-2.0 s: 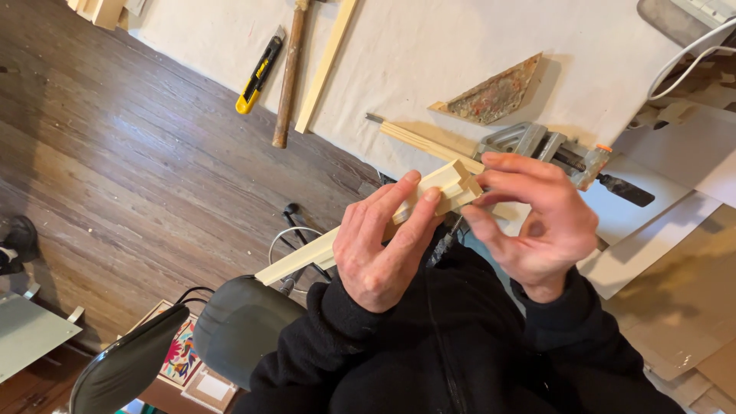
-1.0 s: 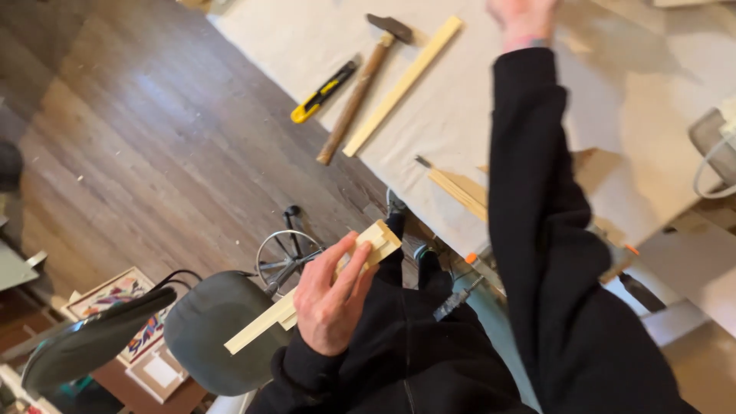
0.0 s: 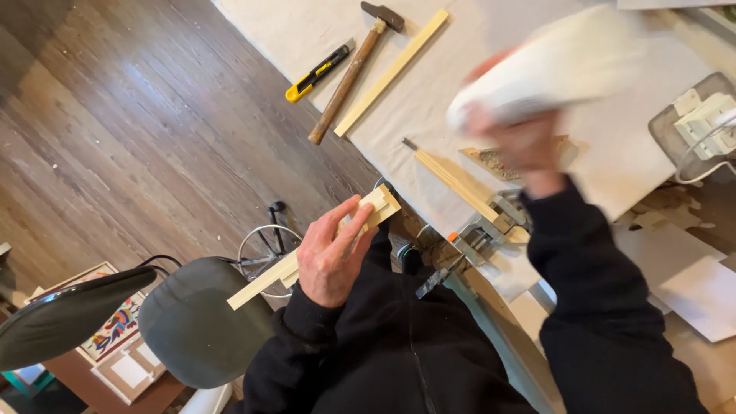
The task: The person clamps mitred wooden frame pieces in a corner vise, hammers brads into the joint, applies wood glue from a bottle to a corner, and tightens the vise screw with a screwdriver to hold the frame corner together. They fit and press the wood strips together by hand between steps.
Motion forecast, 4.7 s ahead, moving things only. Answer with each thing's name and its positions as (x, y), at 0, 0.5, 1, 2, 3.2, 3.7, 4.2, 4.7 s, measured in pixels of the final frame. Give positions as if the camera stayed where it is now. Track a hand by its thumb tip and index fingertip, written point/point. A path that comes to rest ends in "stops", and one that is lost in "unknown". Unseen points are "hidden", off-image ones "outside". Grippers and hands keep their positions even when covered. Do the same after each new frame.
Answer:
long mitred wooden strip: (304, 251) (306, 249) (314, 260) (317, 264) (317, 263) (321, 266) (292, 256) (276, 248)
short mitred wooden strip: (342, 245) (343, 250) (349, 268) (353, 275) (352, 275) (353, 279) (326, 263) (309, 255)
white glue bottle: (550, 71) (540, 107) (573, 148) (564, 171) (562, 169) (561, 137) (540, 28) outside
left hand: (371, 233)/(367, 205) (375, 241)/(375, 216) (382, 266)/(386, 237) (387, 284)/(394, 250) (387, 285)/(395, 252) (387, 290)/(395, 256) (362, 269)/(363, 235) (344, 263)/(340, 229)
right hand: (481, 109)/(498, 72) (552, 123)/(514, 84) (605, 162)/(540, 110) (639, 206)/(558, 131) (640, 200)/(557, 131) (584, 155)/(543, 86) (525, 58)/(533, 7) outside

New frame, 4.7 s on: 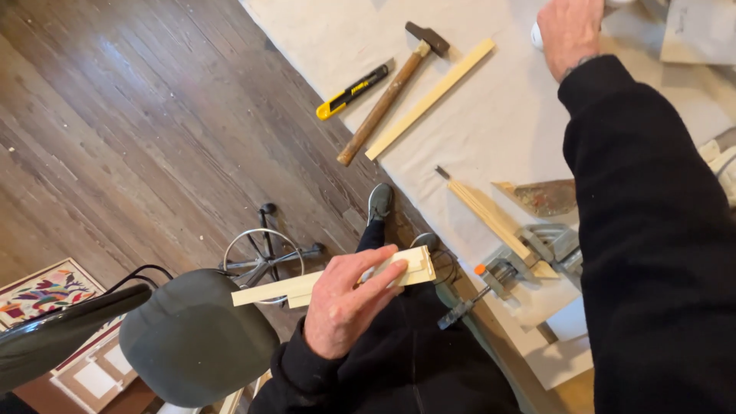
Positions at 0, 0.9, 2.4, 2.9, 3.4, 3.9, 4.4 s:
long mitred wooden strip: (325, 277) (420, 305) (422, 316) (423, 318) (414, 319) (415, 321) (424, 320)
short mitred wooden strip: (361, 287) (448, 325) (456, 341) (453, 342) (448, 333) (449, 335) (456, 342)
left hand: (394, 296)/(399, 264) (466, 334)/(500, 312) (479, 355)/(511, 330) (478, 354)/(511, 330) (479, 340)/(508, 315) (479, 338)/(508, 317) (478, 350)/(504, 323)
right hand: (565, 27)/(566, 30) (551, 338)/(541, 308) (592, 412)/(558, 360) (586, 405)/(551, 347) outside/(525, 327) outside/(524, 323) outside/(554, 336)

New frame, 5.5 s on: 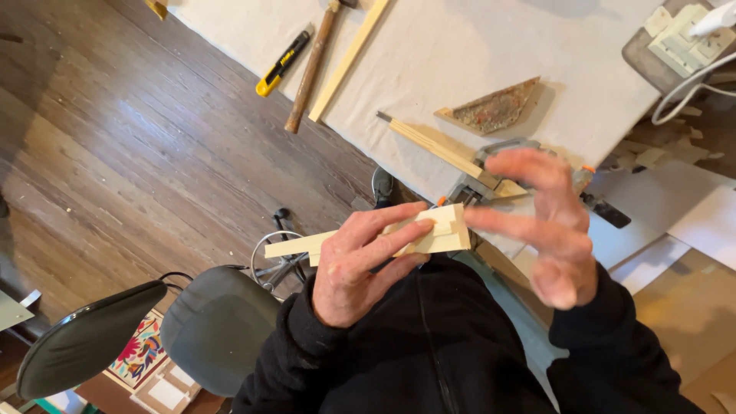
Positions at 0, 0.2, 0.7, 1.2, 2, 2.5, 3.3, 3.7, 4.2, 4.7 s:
long mitred wooden strip: (354, 233) (355, 233) (359, 231) (375, 234) (378, 227) (366, 218) (353, 230) (371, 245) (387, 253) (391, 247)
short mitred wooden strip: (390, 250) (388, 249) (395, 240) (410, 247) (390, 239) (389, 231) (392, 248) (405, 263) (419, 270) (426, 272)
left hand: (418, 259)/(425, 216) (420, 261)/(427, 218) (425, 249)/(428, 212) (430, 251)/(436, 214) (408, 237)/(419, 206) (410, 236)/(425, 208) (424, 259)/(445, 235) (433, 273)/(456, 249) (447, 282)/(470, 260) (458, 289)/(493, 273)
right hand: (538, 256)/(470, 202) (530, 243)/(470, 193) (591, 241)/(490, 199) (555, 285)/(487, 211) (475, 280)/(469, 263) (476, 296)/(489, 276) (530, 305)/(525, 302) (594, 310)/(563, 335) (592, 317)/(580, 325) (599, 322)/(591, 323)

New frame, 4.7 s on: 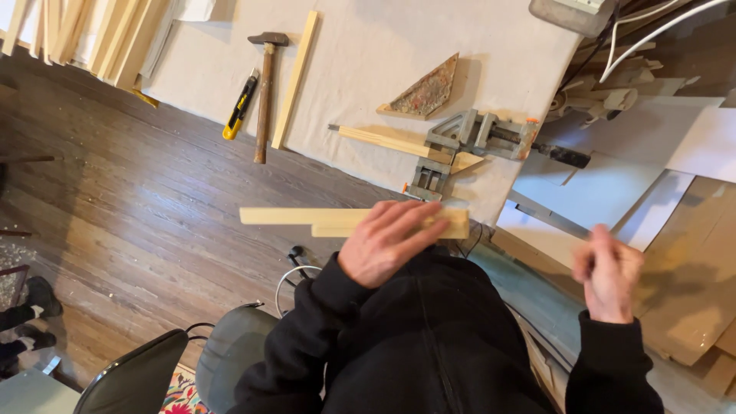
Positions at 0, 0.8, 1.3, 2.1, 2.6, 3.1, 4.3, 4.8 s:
long mitred wooden strip: (350, 216) (436, 159) (497, 85) (500, 83) (492, 79) (490, 88) (490, 75) (480, 79)
short mitred wooden strip: (389, 231) (455, 204) (436, 138) (419, 144) stops
mottled triangular board: (429, 92) (429, 92) (429, 92) (429, 92) (429, 92) (449, 76) (464, 118) (461, 117)
left hand: (424, 240)/(446, 213) (468, 244)/(490, 228) (447, 158)/(468, 142) (422, 166)/(430, 146) (426, 167)/(434, 143) (428, 105)/(431, 85) (441, 119)/(458, 97) (436, 123)/(444, 98)
right hand: (600, 249)/(591, 252) (443, 177)/(425, 136) (491, 79)/(492, 52) (497, 74)/(513, 50) (492, 68)/(504, 37) (491, 88)/(505, 60) stops

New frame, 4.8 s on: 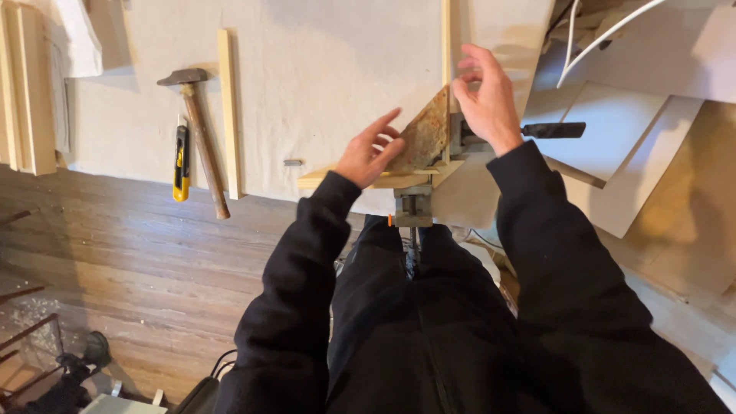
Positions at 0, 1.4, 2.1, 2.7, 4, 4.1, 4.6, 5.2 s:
mottled triangular board: (425, 135) (413, 140) (413, 124) stops
black vise screw handle: (414, 262) (414, 262) (414, 262) (395, 264) stops
left hand: (398, 148)/(400, 113) (361, 193)/(376, 177) (392, 192)/(404, 174) (388, 191)/(398, 176) (390, 194)/(398, 179) (390, 194)/(398, 179) (401, 193)/(428, 134) (404, 194)/(434, 139)
right hand: (454, 81)/(462, 46) (410, 150)/(398, 127) (447, 199)/(450, 189) (400, 259)/(393, 257) (407, 262)/(391, 257) (407, 261)/(387, 255) (400, 259)/(382, 255) (399, 256)/(386, 258)

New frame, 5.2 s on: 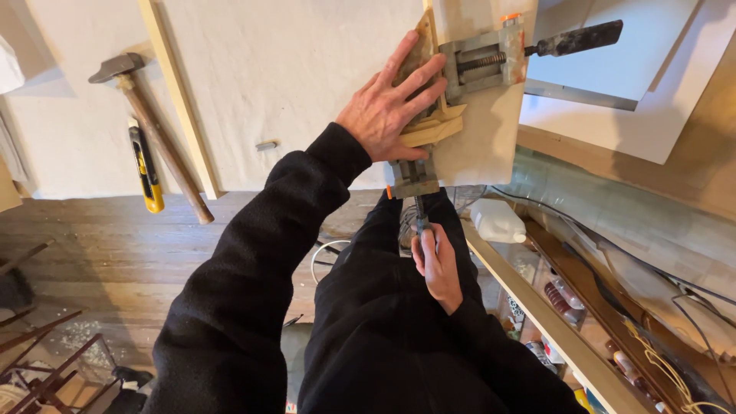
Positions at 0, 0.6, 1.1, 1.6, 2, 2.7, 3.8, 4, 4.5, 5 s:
long mitred wooden strip: (429, 12) (429, 12) (429, 12) outside outside outside stops
black vise screw handle: (423, 239) (423, 234) (425, 224) stops
black vise screw handle: (583, 38) (583, 38) (583, 38) hidden hidden (566, 24) (568, 21) (564, 20) (564, 27) (555, 38)
left hand: (419, 157)/(442, 81) (420, 153)/(444, 73) (438, 141)/(436, 84) (439, 139)/(445, 96) (438, 138)/(445, 100) (433, 135)/(434, 109) (429, 138)/(431, 112) (429, 140)/(430, 113) (427, 133)/(430, 108) (429, 134)/(430, 108)
right hand: (427, 230)/(413, 236) (431, 217)/(412, 234) outside outside outside (569, 38)/(570, 1) (567, 35)/(565, 4) (567, 37)/(558, 4) (569, 36)/(567, 38) (531, 54)/(543, 38)

